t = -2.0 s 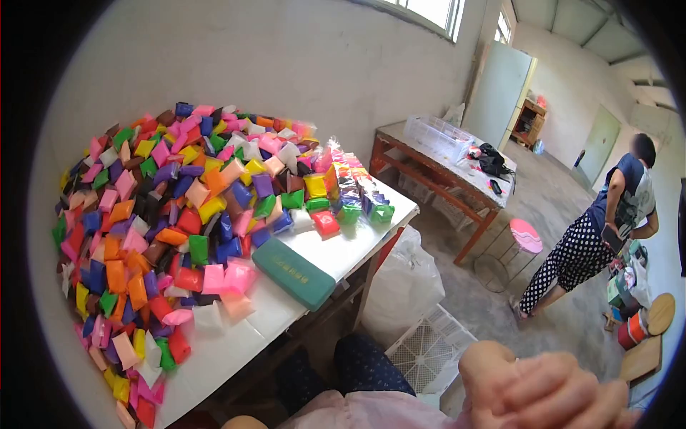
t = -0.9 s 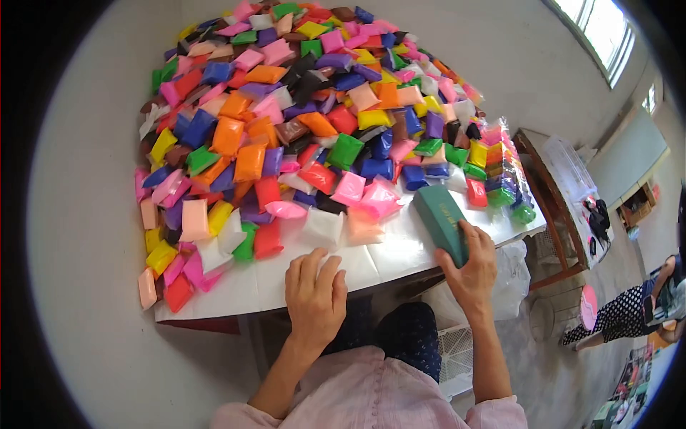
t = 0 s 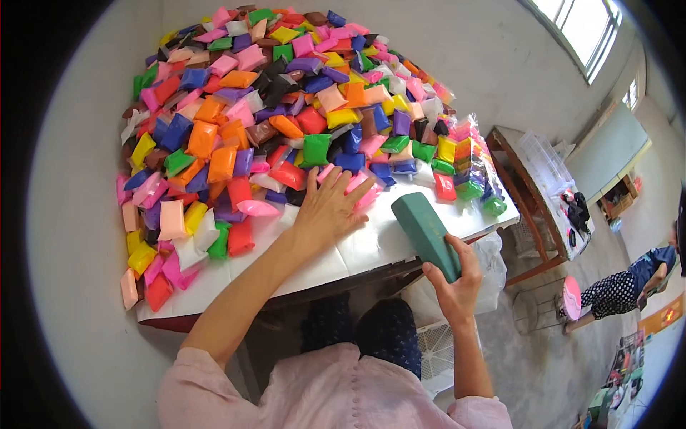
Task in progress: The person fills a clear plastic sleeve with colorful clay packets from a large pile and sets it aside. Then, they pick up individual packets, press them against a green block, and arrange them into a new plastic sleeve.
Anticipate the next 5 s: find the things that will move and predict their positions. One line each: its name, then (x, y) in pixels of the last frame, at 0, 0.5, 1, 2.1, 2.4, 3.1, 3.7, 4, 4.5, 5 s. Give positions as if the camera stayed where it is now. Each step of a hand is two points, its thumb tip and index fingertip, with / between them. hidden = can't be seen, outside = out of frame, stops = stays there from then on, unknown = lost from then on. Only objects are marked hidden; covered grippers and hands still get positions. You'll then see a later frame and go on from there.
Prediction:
green rectangular case (block): (427, 236) (424, 253) (341, 268) (278, 254) (278, 253) (282, 259) stops
clear sleeve filled with clay packets: (487, 177) (487, 177) (487, 177) (487, 177) (487, 177) (484, 168) (498, 179) (500, 182) stops
white clay packet: hidden hidden (267, 222) (237, 199) (244, 208) (253, 221) stops
left hand: (365, 222)/(371, 178) (323, 232)/(310, 191) (267, 232)/(262, 201) (221, 211)/(225, 185) (224, 214)/(230, 195) (221, 213)/(226, 197) (198, 212)/(205, 189) (326, 330)/(311, 289) (393, 305)/(409, 289) (401, 248)/(409, 229)
right hand: (427, 267)/(449, 238) (429, 294)/(449, 252) (359, 305)/(361, 260) (266, 302)/(274, 246) (275, 298)/(297, 239) (484, 205)/(501, 187) (502, 211)/(522, 197) (503, 215)/(527, 201) (502, 225)/(530, 209) (502, 219)/(525, 208)

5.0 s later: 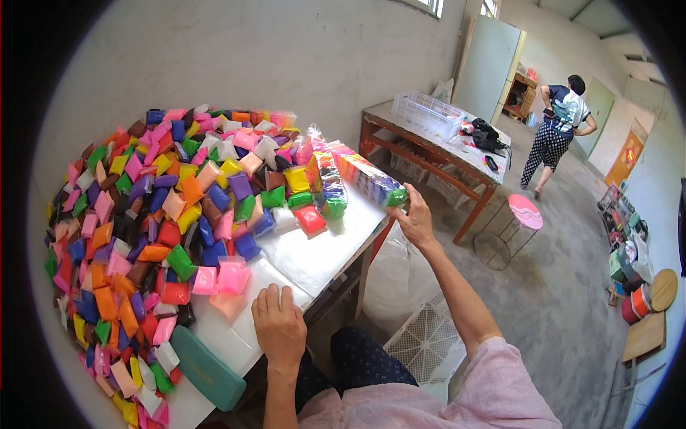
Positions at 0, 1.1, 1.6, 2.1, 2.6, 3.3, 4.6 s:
clear sleeve filled with clay packets: (328, 177) (328, 177) (328, 177) (328, 177) (328, 177) (335, 186) (289, 280)
left hand: (292, 306)/(284, 288) (292, 307)/(285, 288) (292, 306)/(285, 289) (292, 307)/(285, 289) (291, 307)/(285, 289) (292, 305)/(284, 291) (253, 295)/(258, 265)
right hand: (387, 209)/(406, 183) (386, 198)/(403, 180) (404, 194)/(406, 194) (393, 206)/(412, 192) (357, 212)/(375, 180) (342, 196)/(353, 179) (355, 308)/(375, 261)

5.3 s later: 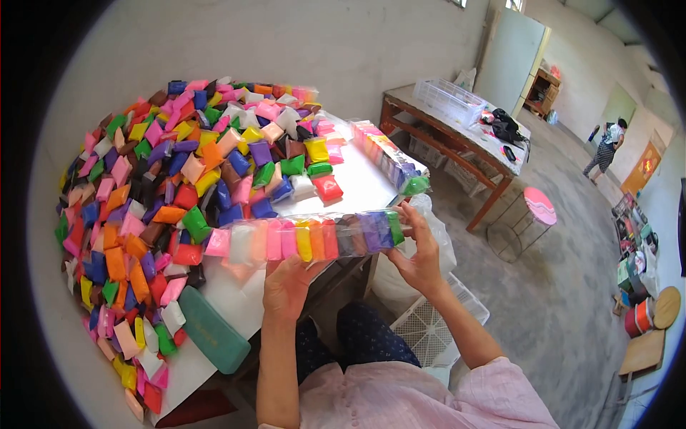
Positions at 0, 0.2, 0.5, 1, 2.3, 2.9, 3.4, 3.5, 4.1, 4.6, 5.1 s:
clear sleeve filled with clay packets: (318, 237) (317, 238) (313, 236) (306, 237) (320, 260) (394, 296) (461, 327) (470, 332) (457, 345) (495, 285) (500, 285)
left hand: (295, 258)/(290, 226) (296, 257)/(291, 227) (293, 254)/(292, 226) (302, 254)/(296, 227) (303, 275)/(298, 248) (386, 306)/(382, 277) (450, 326)/(448, 314) (441, 329)/(435, 320) (351, 282)/(361, 265) (417, 208)/(412, 172) (424, 194)/(412, 173)
right hand: (385, 246)/(404, 203) (388, 254)/(405, 202) (395, 257)/(400, 203) (400, 185)/(421, 156) (404, 192)/(414, 166) (458, 301)/(446, 259) (493, 351)/(485, 332) (495, 355)/(493, 337) (463, 354)/(470, 344) (505, 309)/(515, 294) (507, 309)/(516, 289)

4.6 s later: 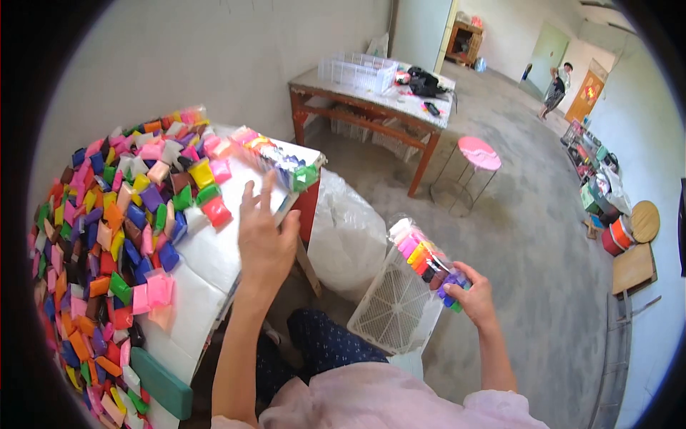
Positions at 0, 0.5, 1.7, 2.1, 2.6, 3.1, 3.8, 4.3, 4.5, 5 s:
clear sleeve filled with clay packets: (275, 159) (265, 157) (246, 169) (221, 195) (211, 201) (217, 201) (215, 207) stops
clear sleeve filled with clay packets: (429, 263) (426, 268) (348, 182) (294, 178) (272, 168) (262, 167) (251, 166) (237, 162) (233, 162) (240, 162)
left hand: (289, 213)/(270, 174) (312, 186)/(292, 168) (237, 184)/(236, 174) (202, 227)/(207, 206) (191, 241)/(207, 220) (192, 251)/(201, 234) (195, 249)/(197, 222) (197, 249)/(197, 221) (196, 250)/(197, 222) (199, 246)/(207, 225)
right hand: (446, 288)/(455, 266) (439, 295)/(449, 266) (372, 215)/(383, 178) (309, 189)/(313, 182) (280, 179)/(292, 173) (271, 179)/(288, 163) (253, 178)/(275, 152) (235, 197)/(255, 154) (229, 199)/(245, 157) (229, 183)/(258, 153)

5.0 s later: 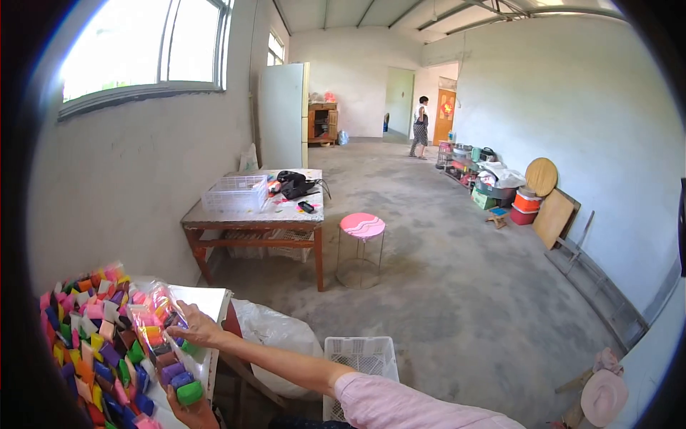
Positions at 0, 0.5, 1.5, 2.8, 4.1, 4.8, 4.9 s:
clear sleeve filled with clay packets: (164, 354) (180, 325) (208, 299) (179, 299) stops
left hand: (166, 386)/(165, 369) (209, 378)/(182, 347) (193, 354)/(180, 339) (195, 355)/(180, 338) (217, 403)/(202, 388) outside outside
right hand: (168, 331)/(180, 302) (195, 358)/(189, 327) (210, 302)/(209, 287) (174, 310)/(177, 295) (186, 356)/(175, 338) outside/(139, 422) outside/(138, 423)

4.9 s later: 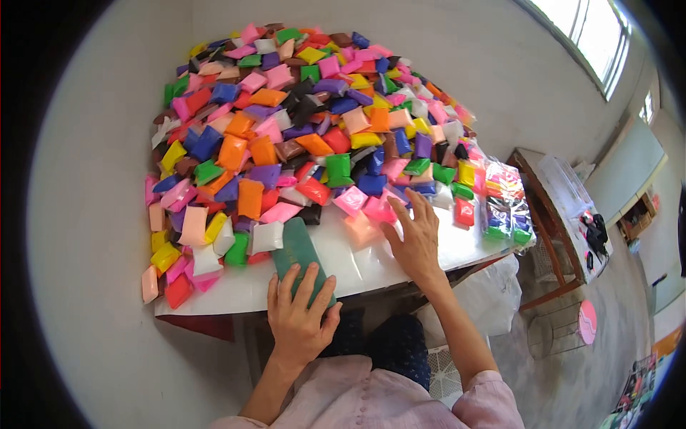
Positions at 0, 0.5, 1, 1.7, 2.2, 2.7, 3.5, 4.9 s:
white clay packet: (267, 237) (267, 237) (267, 237) (331, 234) (329, 253) (336, 260) (351, 255) (367, 261)
left hand: (331, 305)/(331, 281) (314, 302)/(316, 278) (313, 301)/(305, 275) (276, 278)/(264, 241) (322, 256)/(321, 240) (324, 247)/(328, 249) (341, 236)/(343, 240) (351, 272)/(345, 278)
right hand: (384, 225)/(392, 199) (360, 245)/(363, 233) (297, 242)/(296, 222) (337, 250)/(335, 242) (326, 274)/(332, 249) (339, 279)/(340, 259) (370, 258)/(360, 259) (378, 275)/(389, 284)

